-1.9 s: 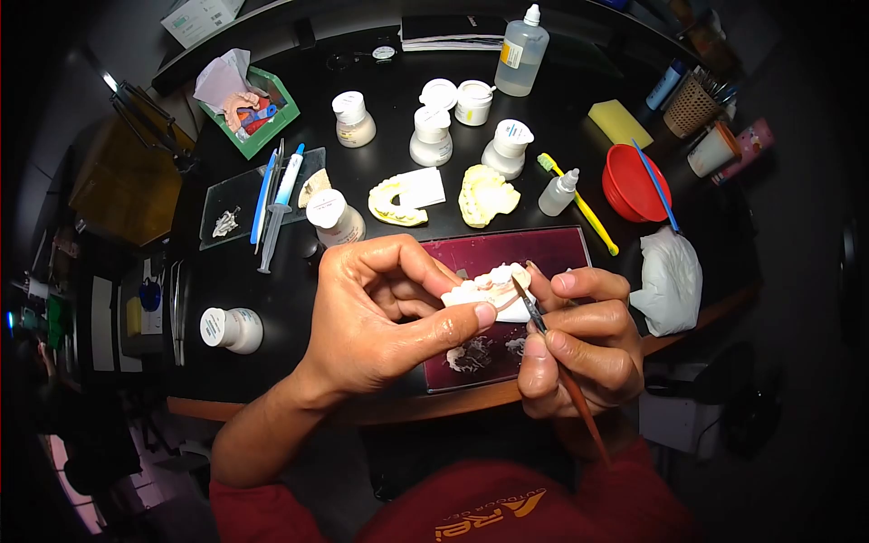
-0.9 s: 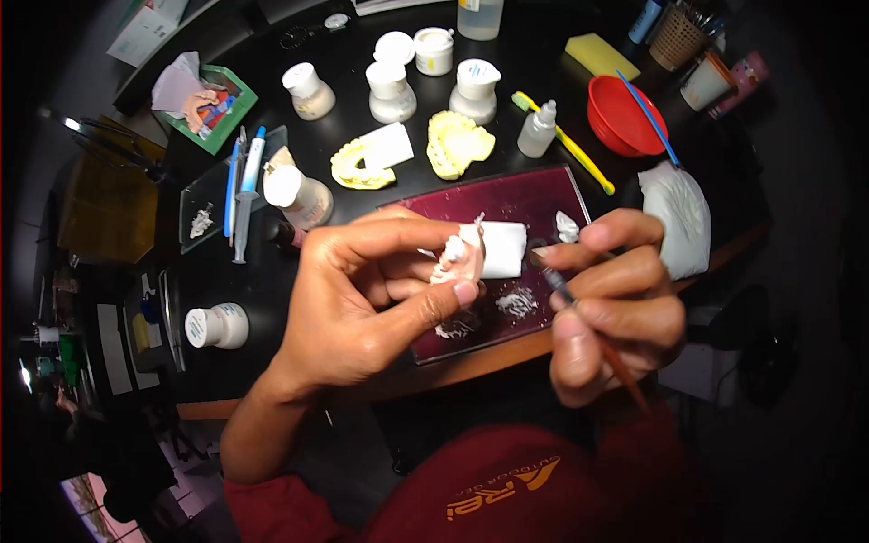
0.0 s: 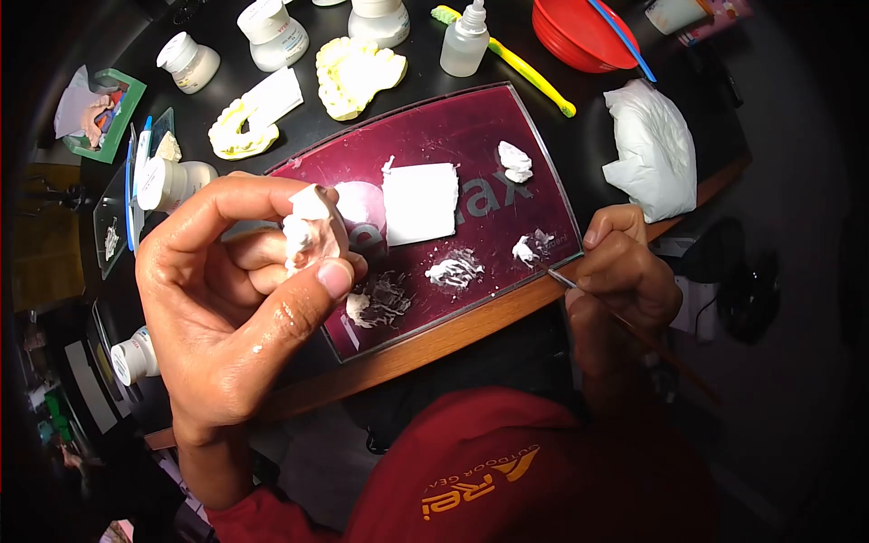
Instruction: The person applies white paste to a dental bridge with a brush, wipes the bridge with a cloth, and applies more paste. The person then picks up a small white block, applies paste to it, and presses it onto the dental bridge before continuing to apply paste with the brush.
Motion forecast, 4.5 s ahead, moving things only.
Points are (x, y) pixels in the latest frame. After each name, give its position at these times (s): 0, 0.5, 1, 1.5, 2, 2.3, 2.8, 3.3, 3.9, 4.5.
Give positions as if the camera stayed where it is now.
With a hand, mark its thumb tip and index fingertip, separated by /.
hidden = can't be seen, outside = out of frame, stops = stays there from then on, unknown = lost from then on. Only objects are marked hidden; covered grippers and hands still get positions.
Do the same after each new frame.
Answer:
pale plaster dental model with bridge: (315, 232) (331, 233) (333, 240) (334, 240) (343, 243) (341, 249) (339, 249) (333, 248) (334, 248) (340, 248)
fine brush with brown wooden handle: (627, 327) (622, 320) (622, 324) (625, 321) (597, 360) (489, 397) (461, 387) stops
left hand: (334, 271)/(310, 206) (349, 271)/(323, 208) (351, 275)/(324, 198) (350, 280)/(328, 196) (366, 277)/(350, 199) (363, 279)/(338, 196) (364, 282)/(336, 197) (353, 274)/(333, 202) (356, 276)/(327, 197) (349, 295)/(341, 211)
right hand: (579, 284)/(593, 290) (580, 287)/(596, 292) (574, 286)/(593, 292) (575, 283)/(594, 290) (554, 343)/(580, 323) (415, 338)/(447, 341) (396, 320)/(410, 344) (400, 316)/(410, 347) (396, 316)/(395, 347) (396, 312)/(394, 342)

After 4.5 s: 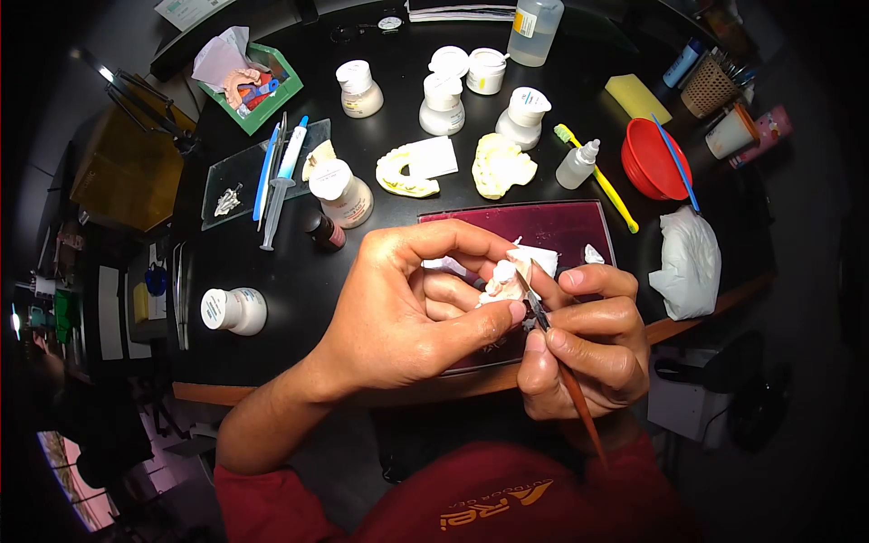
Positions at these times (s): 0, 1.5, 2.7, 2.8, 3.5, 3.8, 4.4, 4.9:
pale plaster dental model with bridge: (505, 282) (489, 287) (491, 285) (494, 285) (495, 276) (495, 266) (489, 240) (482, 228)
fine brush with brown wooden handle: (563, 371) (556, 374) (670, 339) (731, 238) (760, 272) (752, 327) (602, 260) (582, 243)
left hand: (505, 311)/(507, 261) (484, 319)/(504, 271) (489, 317)/(504, 269) (487, 319)/(507, 265) (492, 310)/(508, 257) (490, 308)/(504, 239) (496, 286)/(490, 202) (494, 272)/(479, 191)
right hand: (526, 329)/(546, 332) (515, 332)/(526, 340) (646, 286)/(673, 281) (694, 177)/(704, 182) (735, 244)/(737, 241) (736, 296)/(735, 290) (513, 255)/(519, 231) (503, 234)/(504, 219)

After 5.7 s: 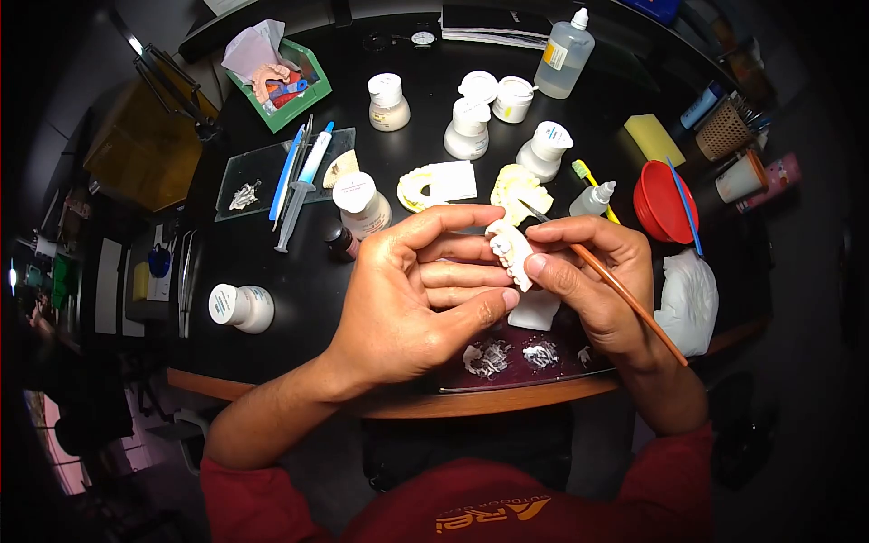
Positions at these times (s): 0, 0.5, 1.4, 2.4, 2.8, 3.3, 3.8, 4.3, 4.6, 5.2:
pale plaster dental model with bridge: (511, 254) (539, 279) (538, 294) (528, 283) (515, 279) (509, 288) (507, 294) stops
fine brush with brown wooden handle: (607, 278) (635, 269) (644, 281) (644, 297) (633, 340) (613, 358) (612, 363) (613, 369) (612, 372) (615, 377)
left hand: (508, 297)/(497, 214) (503, 266)/(520, 255) (522, 332)/(542, 257) (508, 307)/(535, 244) (506, 322)/(528, 249) (500, 340)/(524, 252) (500, 346)/(523, 258) (499, 351)/(519, 262) stops
right hand: (530, 262)/(528, 236) (559, 263)/(551, 254) (559, 250)/(561, 247) (611, 290)/(603, 260) (588, 324)/(588, 316) (570, 335)/(570, 336) (570, 341)/(568, 340) (568, 347)/(567, 345) (567, 352)/(566, 350) (567, 355)/(566, 354)

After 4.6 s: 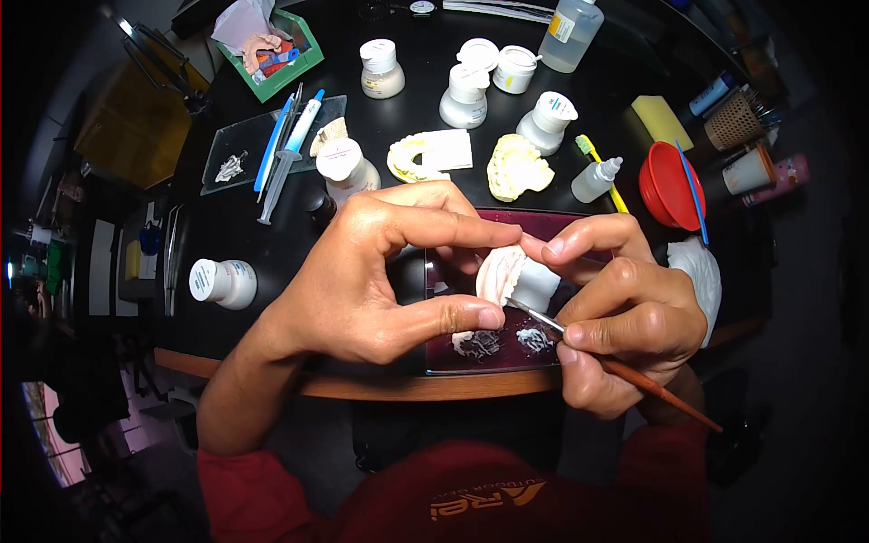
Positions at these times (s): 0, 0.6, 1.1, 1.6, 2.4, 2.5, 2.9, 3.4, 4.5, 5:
pale plaster dental model with bridge: (498, 276) (499, 275) (500, 275) (499, 277) (508, 258) (508, 257) (505, 262) (506, 266) (513, 247) (521, 233)
fine brush with brown wooden handle: (615, 367) (617, 371) (618, 372) (619, 366) (629, 351) (631, 345) (637, 340) (633, 347) (648, 313) (624, 322)
left hand: (487, 338)/(513, 240) (488, 338)/(512, 237) (491, 340)/(515, 237) (488, 341)/(514, 239) (495, 280)/(524, 232) (495, 274)/(521, 232) (495, 288)/(513, 236) (499, 311)/(513, 240) (474, 215)/(516, 234) (472, 226)/(528, 215)
right hand: (565, 339)/(564, 339) (565, 342)/(565, 343) (565, 338)/(568, 339) (567, 337)/(570, 339) (584, 314)/(592, 311) (582, 311)/(589, 307) (584, 309)/(597, 306) (581, 319)/(587, 315) (593, 291)/(605, 276) (554, 271)/(581, 254)

